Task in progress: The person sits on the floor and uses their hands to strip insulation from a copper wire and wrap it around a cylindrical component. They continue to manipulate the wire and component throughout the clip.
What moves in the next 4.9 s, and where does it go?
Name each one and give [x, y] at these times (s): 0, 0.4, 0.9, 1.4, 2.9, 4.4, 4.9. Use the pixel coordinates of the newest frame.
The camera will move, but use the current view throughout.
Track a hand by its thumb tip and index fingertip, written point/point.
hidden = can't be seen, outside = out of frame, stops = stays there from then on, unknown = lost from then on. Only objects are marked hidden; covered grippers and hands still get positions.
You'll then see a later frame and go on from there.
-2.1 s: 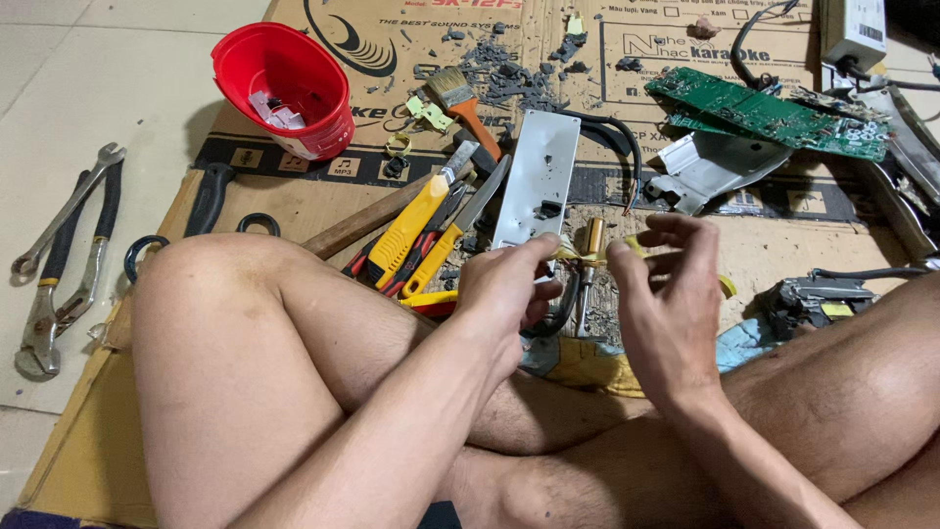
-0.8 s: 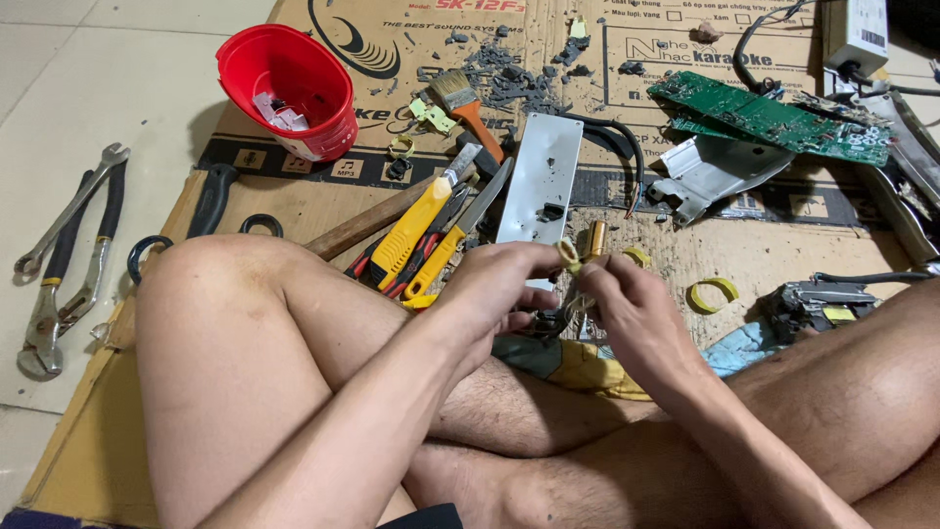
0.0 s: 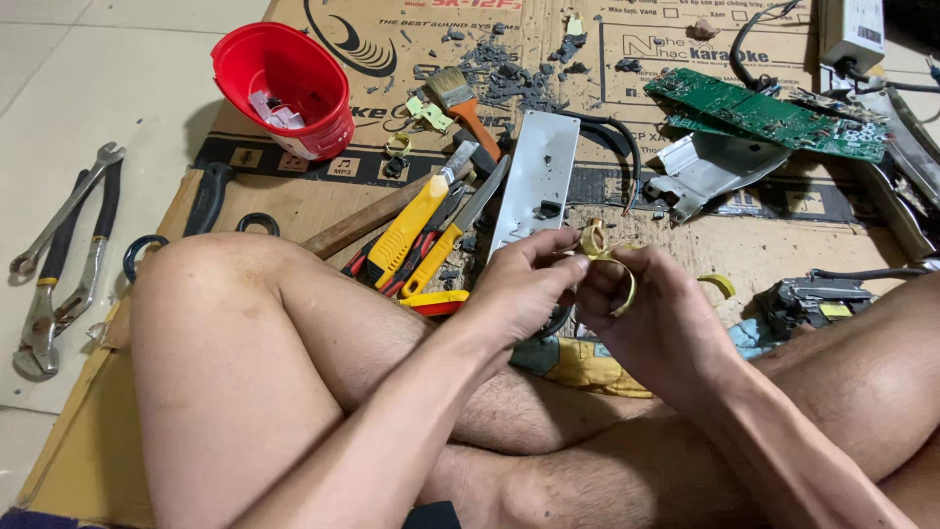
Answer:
small copper coil wrapped in yellow tape: [593, 241] [573, 257] [582, 258] [569, 266] [575, 275] [595, 252] [568, 267]
curled yellow tape strip: [626, 285] [624, 287] [623, 284] [612, 276] [666, 236] [604, 297] hidden
left hand: [582, 264]/[584, 244] [563, 276]/[563, 266] [580, 281]/[574, 264] [568, 287]/[555, 275] [579, 300]/[580, 285] [585, 264]/[595, 239] [536, 261]/[566, 249]
right hand: [617, 250]/[621, 266] [613, 253]/[619, 267] [611, 260]/[616, 274] [615, 253]/[607, 263] [668, 235]/[651, 236] [665, 261]/[661, 260] [579, 261]/[567, 269]

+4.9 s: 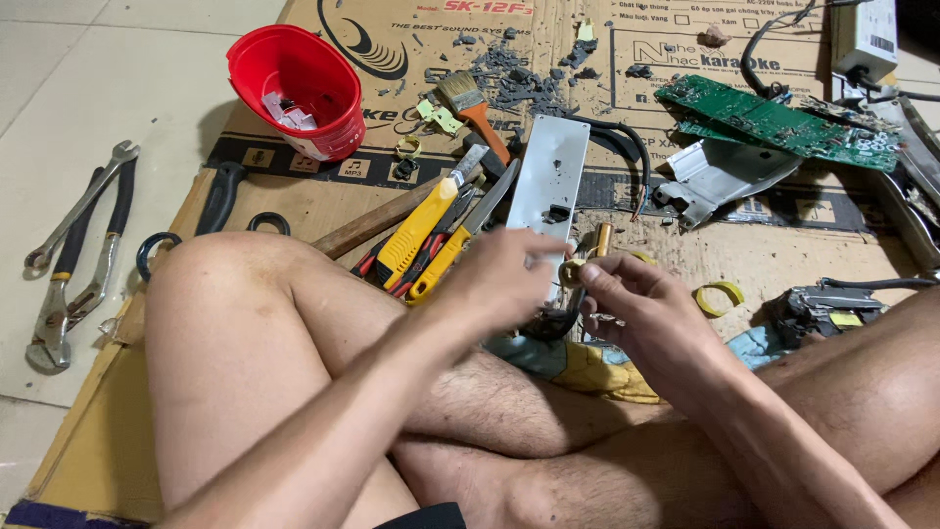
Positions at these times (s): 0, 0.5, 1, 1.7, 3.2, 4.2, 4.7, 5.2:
small copper coil wrapped in yellow tape: [573, 272] [587, 260] [607, 249] [602, 273] [581, 270] [583, 266] [587, 259] [600, 259]
yellow-handled knife: [464, 232] [470, 204] [594, 269] [577, 273] [554, 279] [557, 273] [528, 298] [570, 273]
left hand: [541, 266]/[570, 253] [470, 218]/[469, 193] [596, 253]/[600, 261] [580, 268]/[582, 263] [567, 287]/[575, 261] [560, 270]/[579, 253] [566, 260]/[584, 246] [585, 276]/[598, 251]
right hand: [583, 265]/[572, 274] [596, 262]/[599, 264] [603, 259]/[613, 256] [633, 244]/[610, 260] [579, 268]/[561, 277] [581, 271]/[571, 277] [595, 262]/[586, 263] [613, 264]/[609, 268]

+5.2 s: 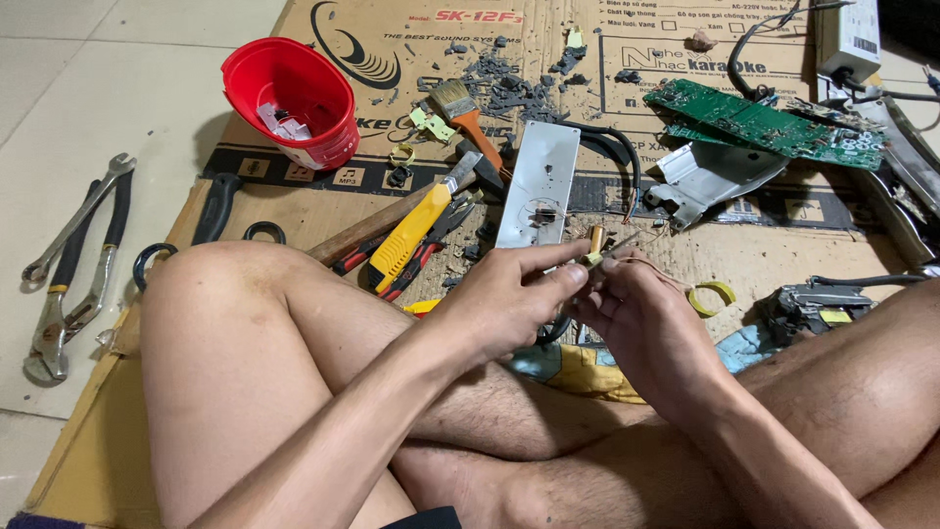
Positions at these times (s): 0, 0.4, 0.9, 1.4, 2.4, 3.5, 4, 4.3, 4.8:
small copper coil wrapped in yellow tape: [592, 262] [593, 257] [580, 257] [576, 268] [558, 266] [589, 256] [574, 268] [560, 274] [563, 293]
yellow-handled knife: [561, 275] [562, 269] [538, 260] [418, 238] [435, 258] stops
left hand: [576, 278]/[590, 253] [572, 261]/[590, 244] [557, 248]/[549, 248] [509, 238]/[502, 212] [534, 252]/[540, 258] [543, 243]/[556, 244] [560, 264]/[575, 250] [547, 273]/[561, 264] [556, 302]/[557, 288]
right hand: [605, 266]/[601, 270] [605, 258]/[601, 264] [594, 254]/[578, 265] [584, 262]/[576, 264] [569, 277]/[555, 283] [611, 239]/[592, 259] [573, 291]/[571, 267] [588, 278]/[603, 265] [628, 225]/[606, 236]

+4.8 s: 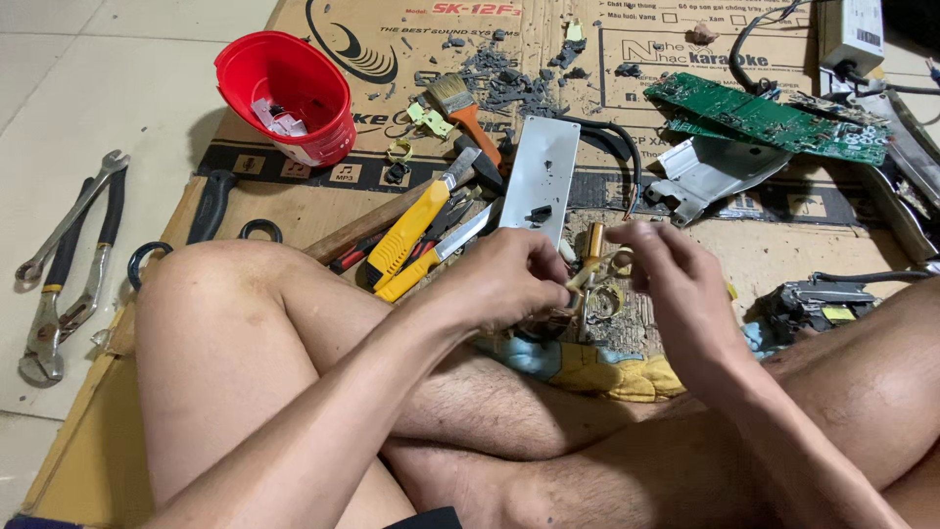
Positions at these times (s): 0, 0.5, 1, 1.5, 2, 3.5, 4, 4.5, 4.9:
small copper coil wrapped in yellow tape: [567, 291] [549, 293] [564, 283] [563, 250] [538, 248] [556, 275] [575, 239] [531, 238] [545, 242]
crumpled pale yellow tape strip: [590, 269] [590, 279] [589, 288] [589, 296] [575, 297] [574, 319] [531, 334] [552, 289] [569, 255]
left hand: [561, 301]/[561, 286] [537, 277]/[542, 265] [554, 293]/[551, 300] [566, 264]/[560, 249] [535, 251]/[533, 245] [559, 283]/[558, 285] [565, 238]/[574, 251] [536, 244]/[532, 257] [541, 235]/[545, 261]
right hand: [634, 222]/[611, 233] [575, 285]/[567, 287] [585, 284]/[576, 292] [591, 283]/[591, 291] [593, 261]/[577, 246] [562, 289]/[558, 302] [564, 256]/[558, 279] [628, 212]/[609, 228] [575, 237]/[557, 220]

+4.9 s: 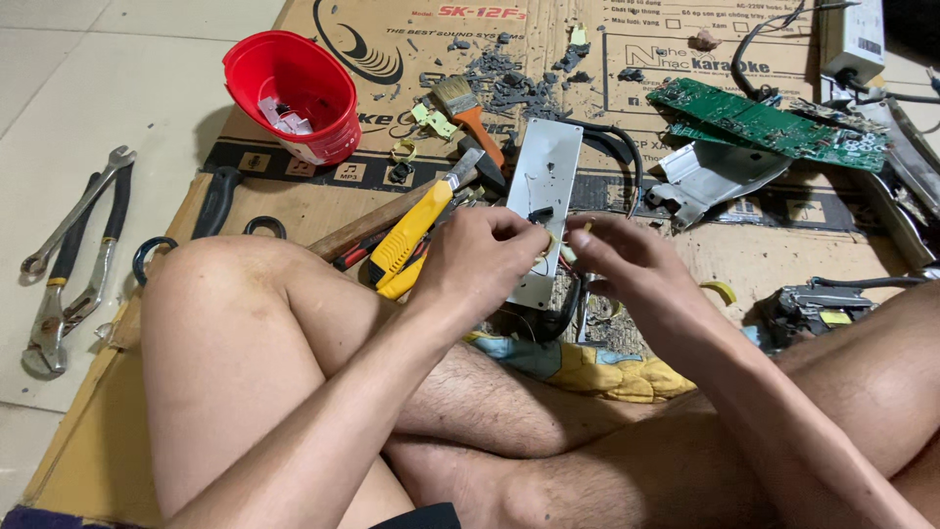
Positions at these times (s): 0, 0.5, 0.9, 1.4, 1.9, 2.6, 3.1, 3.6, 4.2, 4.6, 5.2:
small copper coil wrapped in yellow tape: [545, 242] [525, 225] [521, 248] [549, 253] [580, 257] [585, 263] [591, 262] [613, 243] [607, 253] [598, 260] [585, 271]
crumpled pale yellow tape strip: [568, 256] [599, 257] [629, 302] [613, 301] [596, 300] [607, 294] [625, 287] [640, 269] [622, 260] [606, 267] [579, 279]
left hand: [541, 235]/[545, 261] [511, 223]/[513, 232] [507, 251]/[511, 252] [600, 235]/[603, 234] [578, 251]/[573, 236] [587, 262]/[588, 266] [589, 253]/[587, 272] [602, 254]/[607, 257] [595, 256]/[611, 269] [579, 266]/[594, 264] [583, 252]/[600, 245]
right hand: [575, 238]/[557, 221] [603, 262]/[612, 266] [607, 251]/[605, 274] [594, 263]/[596, 264] [587, 272]/[588, 273] [592, 271]/[594, 277] [614, 256]/[610, 269] [633, 238]/[625, 248] [636, 237]/[632, 253] [605, 246]/[607, 257] [597, 261]/[584, 271]

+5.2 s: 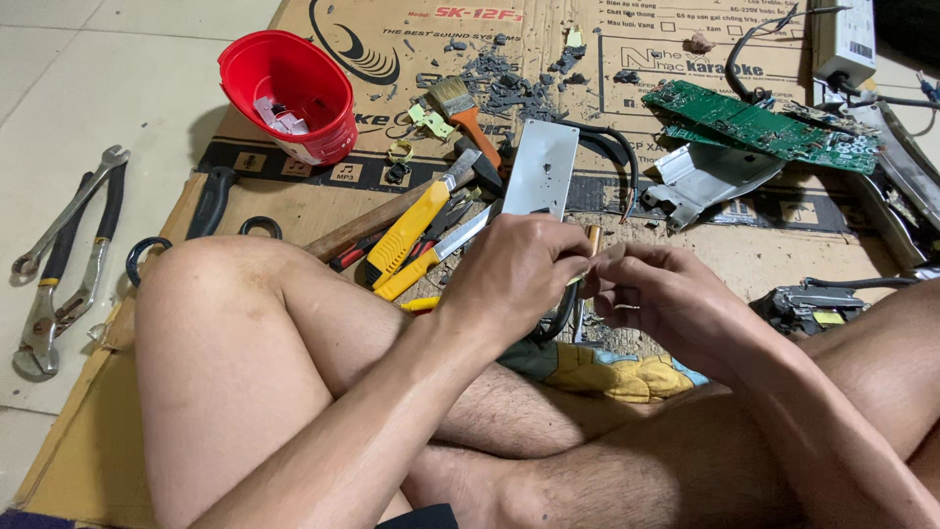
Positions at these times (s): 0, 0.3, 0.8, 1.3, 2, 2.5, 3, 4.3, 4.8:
small copper coil wrapped in yellow tape: [581, 271] [575, 276] [578, 272] [536, 275] [534, 289] [538, 281] [551, 256] [574, 249] [571, 224]
crumpled pale yellow tape strip: [576, 279] [557, 297] [560, 294] [643, 255] [726, 242] [794, 232] stops
left hand: [580, 253]/[596, 246] [571, 257]/[581, 251] [566, 261]/[575, 262] [530, 252]/[530, 256] [456, 237]/[463, 216] [513, 264]/[529, 250] [544, 271]/[532, 265] [571, 248]/[565, 240] [564, 227]/[581, 237]
right hand: [594, 262]/[581, 272] [586, 269]/[574, 269] [584, 265]/[580, 272] [645, 235]/[639, 242] [644, 267]/[693, 235] [543, 298]/[536, 268] [542, 276]/[562, 214] [595, 261]/[589, 266] [632, 247]/[642, 257]

